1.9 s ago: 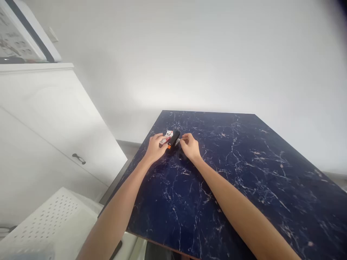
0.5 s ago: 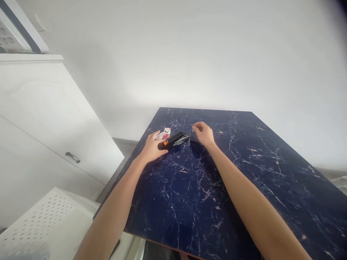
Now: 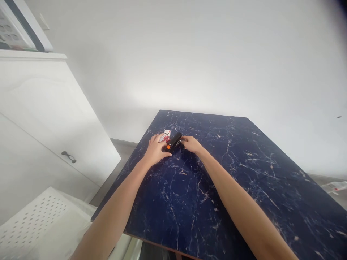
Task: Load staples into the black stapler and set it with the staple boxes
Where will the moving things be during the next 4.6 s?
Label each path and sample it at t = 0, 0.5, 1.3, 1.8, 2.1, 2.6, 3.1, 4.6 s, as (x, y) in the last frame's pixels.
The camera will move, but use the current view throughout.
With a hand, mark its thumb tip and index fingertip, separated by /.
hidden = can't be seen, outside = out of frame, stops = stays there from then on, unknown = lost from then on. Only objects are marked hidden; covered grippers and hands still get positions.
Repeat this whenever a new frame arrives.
black stapler with orange button: (173, 142) (174, 143) (174, 143) (174, 143) (173, 143) (174, 142) (173, 142) (205, 167)
flat red and white staple box: (164, 138) (160, 137) (153, 138) (153, 144) (151, 139) (148, 141) (153, 140) hidden
flat red and white staple box: hidden (164, 142) (160, 143) (157, 144) (156, 143) (155, 143) (156, 143) (164, 175)
left hand: (171, 155)/(168, 148) (156, 140)/(157, 137) (157, 142)/(155, 139) (155, 146)/(158, 143) (156, 149)/(161, 144) (167, 160)/(170, 148) (156, 143)/(156, 139) (183, 163)/(182, 163)
right hand: (183, 143)/(178, 141) (187, 141)/(188, 137) (180, 143)/(179, 143) (167, 153)/(164, 153) (171, 151)/(169, 144) (171, 151)/(175, 138) (179, 145)/(177, 135) (205, 172)/(210, 173)

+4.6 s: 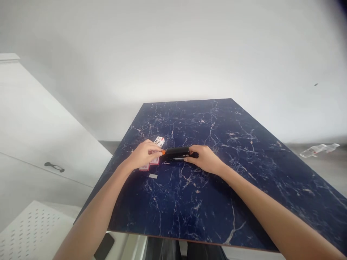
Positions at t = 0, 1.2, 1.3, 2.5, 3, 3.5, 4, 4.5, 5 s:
silver strip of staples: (153, 176) (153, 176) (153, 176) (196, 151) (193, 152) (195, 154) hidden hidden hidden
left hand: (162, 153)/(163, 153) (158, 158)/(164, 155) (153, 170)/(158, 166) (173, 153)/(174, 148) (174, 153)/(175, 148) (169, 158)/(171, 148) stops
right hand: (186, 158)/(190, 158) (191, 154)/(191, 154) (201, 154)/(197, 151) (197, 152)/(194, 151) (196, 153)/(192, 152) (196, 154)/(194, 152) (197, 155)/(195, 157) (199, 153)/(197, 152) (197, 153)/(194, 154)

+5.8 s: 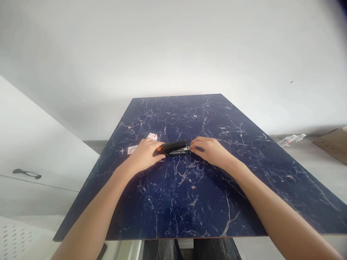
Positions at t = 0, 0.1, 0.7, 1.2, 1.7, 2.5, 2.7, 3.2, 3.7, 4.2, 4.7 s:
black stapler with orange button: (172, 148) (172, 148) (173, 148) (172, 148) (173, 147) (181, 148) stops
flat red and white staple box: (132, 149) (132, 149) (132, 149) (132, 149) (132, 149) (132, 162) (128, 155) (148, 151) (175, 155) (175, 157) (175, 153)
flat red and white staple box: hidden hidden hidden hidden (132, 165) (132, 165) (132, 165) (145, 159) (176, 163) stops
flat red and white staple box: hidden hidden hidden hidden hidden (151, 156) (151, 156) (153, 160) (176, 164) stops
left hand: (165, 155)/(167, 146) (166, 155)/(167, 146) (165, 155)/(167, 146) (164, 156)/(164, 141) (169, 157)/(167, 138) (134, 170)/(143, 152) (136, 164)/(137, 145) (153, 162)/(153, 141) (178, 168)/(184, 138) (178, 171)/(179, 138) (152, 137)/(152, 125)
right hand: (193, 149)/(189, 151) (194, 150)/(189, 151) (192, 148)/(188, 149) (203, 146)/(200, 140) (185, 157)/(186, 133) (178, 154)/(186, 133) (179, 154)/(186, 133) (178, 155)/(186, 133) (181, 155)/(185, 133) (185, 156)/(183, 140) (185, 156)/(184, 139)

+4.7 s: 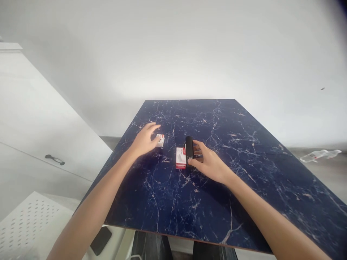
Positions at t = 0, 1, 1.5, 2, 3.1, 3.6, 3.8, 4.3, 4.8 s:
black stapler with orange button: (189, 150) (195, 149) (240, 143) (247, 142) (270, 140) (270, 140) (270, 140) (270, 140) (246, 135)
flat red and white staple box: (181, 155) (186, 152) (233, 145) (239, 144) (259, 142) (259, 142) (259, 142) (259, 142) (237, 141)
flat red and white staple box: (181, 165) (186, 159) (233, 152) (239, 150) (258, 148) (258, 148) (258, 148) (258, 148) (237, 147)
flat red and white staple box: (181, 168) (186, 162) (232, 154) (238, 153) (257, 151) (257, 151) (257, 151) (257, 151) (238, 150)
small white printed box: (160, 141) (188, 141) (227, 134) (234, 135) (248, 134) (248, 134) (248, 134) (248, 134) (229, 133)
left hand: (160, 138)/(162, 127) (190, 167)/(187, 135) (242, 160)/(222, 129) (240, 157)/(232, 144) (186, 159)/(184, 148) (186, 159)/(185, 149) (186, 159)/(185, 148) (184, 158)/(184, 150) (147, 137)/(149, 135)
right hand: (191, 160)/(191, 142) (198, 154)/(196, 140) (244, 146)/(240, 137) (250, 145)/(245, 139) (190, 152)/(188, 144) (191, 152)/(188, 144) (191, 152)/(188, 144) (218, 138)/(212, 133) (241, 134)/(242, 138)

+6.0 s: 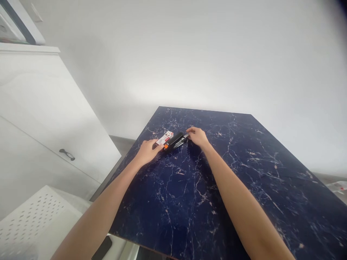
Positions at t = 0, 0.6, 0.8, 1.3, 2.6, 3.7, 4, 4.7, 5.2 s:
flat red and white staple box: (162, 141) (152, 140) (154, 141) (159, 134) (170, 140) (162, 140) (162, 141) (161, 139) (162, 142)
left hand: (162, 145)/(159, 141) (151, 142)/(151, 140) (151, 140)/(152, 139) (156, 138)/(155, 133) (165, 143)/(167, 137) (159, 144)/(160, 141) (163, 149)/(164, 140) (159, 146)/(159, 138) (162, 154)/(164, 143)
right hand: (190, 134)/(184, 133) (190, 139)/(182, 139) (190, 138)/(183, 137) (188, 122)/(189, 123) (177, 135)/(176, 135) (186, 144)/(188, 135) (175, 146)/(186, 131) (177, 146)/(182, 132) (177, 147)/(176, 132)

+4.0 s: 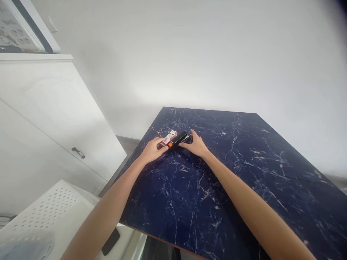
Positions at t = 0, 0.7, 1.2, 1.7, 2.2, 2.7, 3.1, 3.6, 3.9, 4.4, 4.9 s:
black stapler with orange button: (177, 140) (175, 141) (174, 141) (174, 140) (175, 142) (175, 142) (175, 141) (176, 140) (185, 144) (204, 172) (206, 173)
flat red and white staple box: (166, 140) (166, 138) (166, 141) (166, 142) (166, 143) (168, 139) (158, 136) (183, 158) stops
flat red and white staple box: (165, 143) (165, 143) (165, 143) (165, 143) (165, 143) (165, 143) (165, 143) hidden hidden hidden (190, 167)
small white printed box: (172, 134) (172, 134) (171, 135) (170, 135) (170, 137) (172, 135) (170, 136) (172, 135) (184, 137) (211, 161) (210, 160)
left hand: (168, 147)/(168, 138) (163, 144)/(163, 137) (167, 152)/(169, 142) (170, 154)/(170, 144) (171, 151)/(168, 140) (174, 156)/(176, 136) (162, 140)/(163, 132) (168, 137)/(167, 132) (181, 142)/(186, 140) (201, 168)/(206, 162) (195, 179)/(198, 160)
right hand: (179, 145)/(190, 130) (181, 144)/(186, 131) (181, 145)/(180, 131) (181, 142)/(173, 131) (182, 142)/(181, 128) (184, 145)/(182, 131) (184, 144)/(182, 133) (189, 133)/(186, 129) (190, 148)/(189, 134) (219, 178)/(218, 172) (217, 178)/(217, 174)

